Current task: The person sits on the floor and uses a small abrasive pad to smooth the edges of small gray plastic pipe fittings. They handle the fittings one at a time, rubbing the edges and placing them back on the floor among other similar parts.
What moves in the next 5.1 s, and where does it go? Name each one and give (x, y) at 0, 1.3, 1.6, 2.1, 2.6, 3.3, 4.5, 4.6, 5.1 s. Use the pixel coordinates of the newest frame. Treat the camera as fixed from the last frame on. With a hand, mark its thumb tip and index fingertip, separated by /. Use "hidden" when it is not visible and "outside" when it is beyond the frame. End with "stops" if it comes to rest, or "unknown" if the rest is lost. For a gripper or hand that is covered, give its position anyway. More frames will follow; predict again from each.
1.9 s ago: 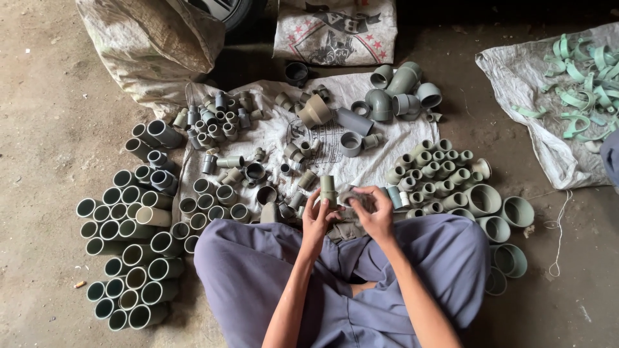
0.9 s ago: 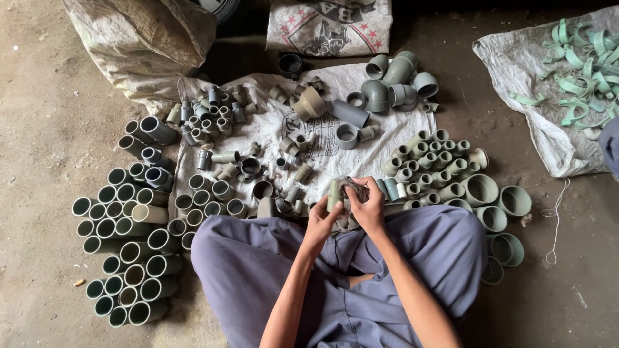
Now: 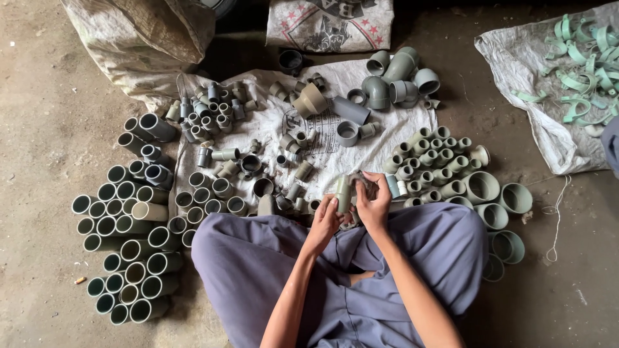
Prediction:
gray-green plastic tee fitting: (343, 193) (339, 194) (333, 191) (324, 186) (336, 194) (323, 190) (328, 191) (337, 193) (334, 197)
small dark abrasive pad: (364, 186) (354, 190) (351, 189) (337, 197) (354, 184) (339, 198) (342, 193) (352, 187) (347, 188)
left hand: (337, 198)/(346, 195) (331, 198)/(344, 207) (331, 199)/(323, 189) (314, 195)/(320, 194) (325, 197)/(333, 197) (315, 192)/(330, 201) (320, 197)/(326, 195) (330, 201)/(334, 200) (337, 201)/(335, 198)
right hand: (360, 180)/(364, 177) (348, 187)/(353, 183) (345, 185)/(348, 182) (332, 196)/(335, 189) (349, 178)/(353, 172) (330, 195)/(333, 189) (337, 188)/(341, 183) (347, 183)/(350, 179) (341, 184)/(344, 179)

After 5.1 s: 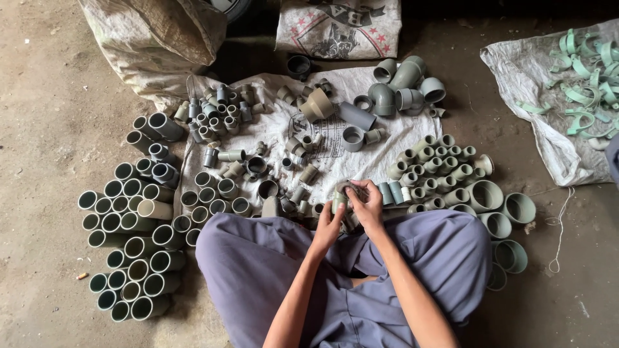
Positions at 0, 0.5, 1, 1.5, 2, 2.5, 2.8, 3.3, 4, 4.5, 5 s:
gray-green plastic tee fitting: (339, 200) (343, 197) (329, 189) (343, 195) (330, 189) (341, 196) (336, 192) (337, 194) (343, 200) (341, 194) (337, 192)
left hand: (342, 204)/(341, 202) (340, 202)/(350, 213) (320, 192)/(333, 182) (340, 200)/(351, 191) (325, 194)/(338, 195) (340, 199)/(346, 213) (336, 196)/(335, 189) (331, 194)/(334, 186) (347, 201)/(344, 190) (334, 197)/(334, 192) (328, 197)/(336, 189)
right hand: (347, 187)/(351, 183) (357, 185)/(360, 182) (346, 193)/(348, 185) (340, 202)/(339, 195) (340, 200)/(342, 189) (356, 190)/(360, 182) (349, 206)/(352, 194) (354, 194)/(352, 188) (357, 188)/(357, 181) (353, 191)/(353, 183) (349, 196)/(348, 192)

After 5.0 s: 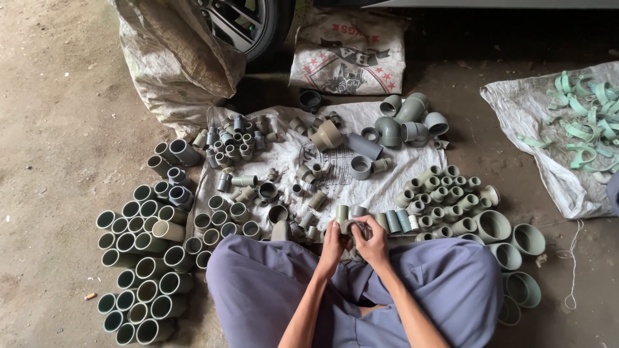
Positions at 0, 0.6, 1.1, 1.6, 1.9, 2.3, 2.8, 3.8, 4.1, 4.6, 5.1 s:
gray-green plastic tee fitting: (342, 219) (353, 228) (344, 221) (346, 224) (353, 230) (348, 220) (353, 224) (355, 224) (345, 222) stops
small dark abrasive pad: (357, 228) (369, 218) (360, 221) (360, 220) (370, 217) (365, 220) (367, 220) (375, 217) (362, 225) (367, 219) (363, 224)
left hand: (334, 223)/(341, 217) (359, 232)/(350, 221) (341, 228)/(339, 220) (343, 229)/(345, 225) (351, 232)/(353, 229) (343, 226)/(343, 219) (347, 230)/(353, 222) (349, 229)/(355, 221) (342, 226)/(349, 220) (350, 232)/(352, 228) (337, 226)/(345, 219)
right hand: (353, 223)/(353, 219) (368, 215)/(368, 209) (350, 226)/(358, 213) (351, 222)/(357, 216) (364, 211)/(370, 208) (359, 218)/(362, 214) (359, 216)/(365, 212) (367, 211)/(371, 207) (353, 225)/(358, 217) (361, 213)/(368, 208) (356, 224)/(362, 216)

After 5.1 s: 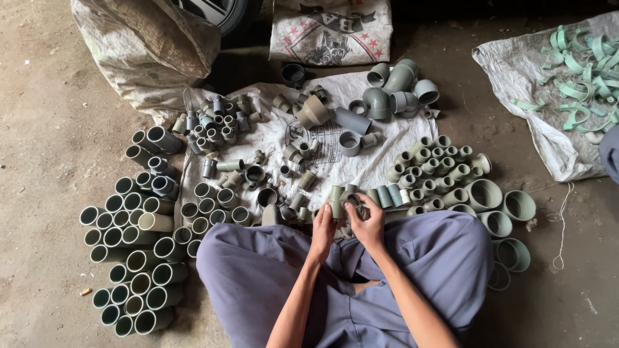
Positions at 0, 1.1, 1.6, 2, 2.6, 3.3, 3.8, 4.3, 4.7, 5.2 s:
gray-green plastic tee fitting: (337, 202) (335, 199) (348, 209) (333, 202) (344, 205) (335, 197) (333, 197) (340, 200) (347, 210) (348, 204)
small dark abrasive pad: (353, 202) (351, 207) (369, 196) (352, 208) (365, 199) (353, 200) (346, 210) (361, 197) (361, 198) (376, 190)
left hand: (328, 206)/(336, 198) (327, 204)/(330, 194) (339, 210)/(351, 202) (323, 202)/(342, 210) (338, 210)/(341, 210) (333, 206)/(337, 203) (327, 205)/(332, 199) (335, 206)/(344, 200) (348, 217)/(342, 203) (345, 214)/(342, 200)
right hand: (347, 203)/(352, 195) (342, 205)/(349, 198) (360, 189)/(364, 187) (342, 206)/(347, 198) (356, 193)/(363, 187) (344, 201)/(350, 192) (336, 209)/(344, 201) (353, 192)/(359, 187) (352, 195)/(360, 188) (366, 188)/(375, 181)

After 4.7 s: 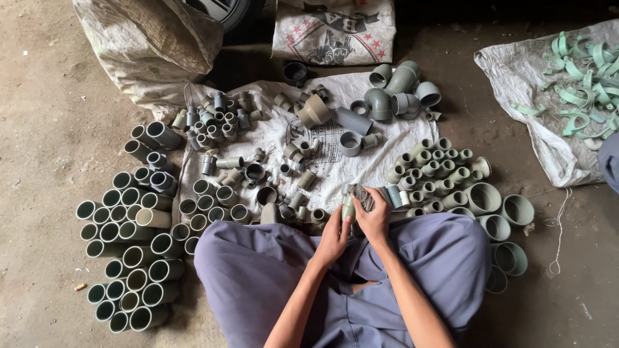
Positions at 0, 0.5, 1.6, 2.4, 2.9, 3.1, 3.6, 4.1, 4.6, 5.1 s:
gray-green plastic tee fitting: (348, 209) (349, 203) (343, 201) (331, 200) (332, 200) (332, 200) (327, 198) (329, 198) (331, 197) (337, 198)
small dark abrasive pad: (363, 197) (377, 190) (364, 197) (353, 199) (348, 207) (348, 205) (351, 205) (349, 209) (346, 209) (355, 198)
left hand: (349, 216)/(343, 203) (346, 213)/(343, 199) (333, 205)/(338, 205) (322, 202)/(333, 205) (322, 202)/(338, 208) (322, 203)/(336, 208) (317, 202)/(334, 203) (323, 204)/(324, 202) (327, 202)/(335, 203) (329, 205)/(340, 207)
right hand: (354, 194)/(362, 188) (368, 187)/(377, 181) (357, 193)/(361, 188) (346, 197)/(352, 188) (337, 202)/(341, 193) (337, 202)/(342, 194) (341, 199)/(345, 190) (338, 205)/(342, 196) (338, 206)/(342, 198) (346, 198)/(350, 190)

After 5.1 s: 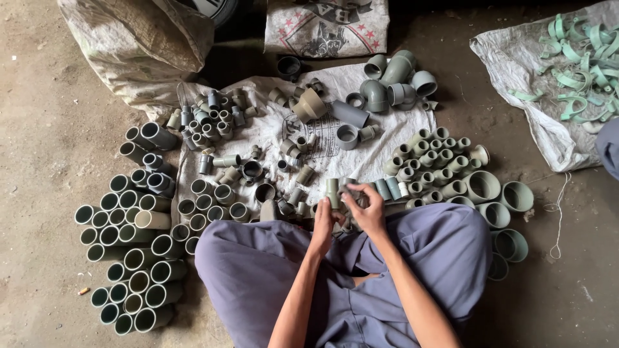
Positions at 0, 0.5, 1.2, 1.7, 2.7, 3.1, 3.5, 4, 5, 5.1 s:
gray-green plastic tee fitting: (334, 193) (334, 195) (335, 194) (347, 196) (331, 194) (328, 190) (344, 198) (338, 197) stops
small dark abrasive pad: (352, 192) (366, 191) (354, 192) (373, 185) (347, 202) (348, 204) (364, 190) (357, 200) stops
left hand: (327, 200)/(337, 202) (324, 197)/(343, 199) (332, 197)/(330, 200) (340, 201)/(343, 202) (326, 196)/(333, 197) (325, 194)/(336, 198) (342, 200)/(352, 200) (343, 203)/(345, 197) (335, 200)/(333, 190) (332, 200)/(334, 190)
right hand: (342, 192)/(347, 185) (361, 186)/(363, 183) (347, 191)/(350, 183) (368, 180)/(371, 174) (339, 202)/(339, 191) (342, 201)/(341, 191) (358, 187)/(360, 177) (350, 198)/(353, 189) (350, 197)/(352, 188) (345, 201)/(346, 192)

